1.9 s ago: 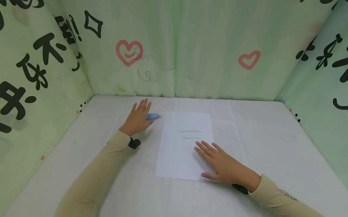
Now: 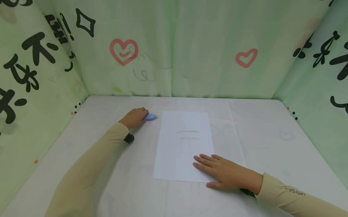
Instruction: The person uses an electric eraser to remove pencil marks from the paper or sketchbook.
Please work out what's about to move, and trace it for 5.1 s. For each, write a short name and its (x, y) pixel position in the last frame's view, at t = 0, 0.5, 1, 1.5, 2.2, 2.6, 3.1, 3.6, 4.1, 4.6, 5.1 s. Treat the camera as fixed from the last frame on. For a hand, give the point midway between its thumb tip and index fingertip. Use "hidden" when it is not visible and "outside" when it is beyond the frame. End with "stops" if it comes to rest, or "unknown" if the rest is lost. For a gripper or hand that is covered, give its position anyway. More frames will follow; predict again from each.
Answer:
blue electric eraser: (148, 117) (156, 112) (163, 119) (167, 126) (171, 125) (167, 124) stops
left hand: (153, 118) (159, 113) (165, 118) (171, 126) (173, 124) (169, 124) (168, 126) (172, 125) (171, 123) stops

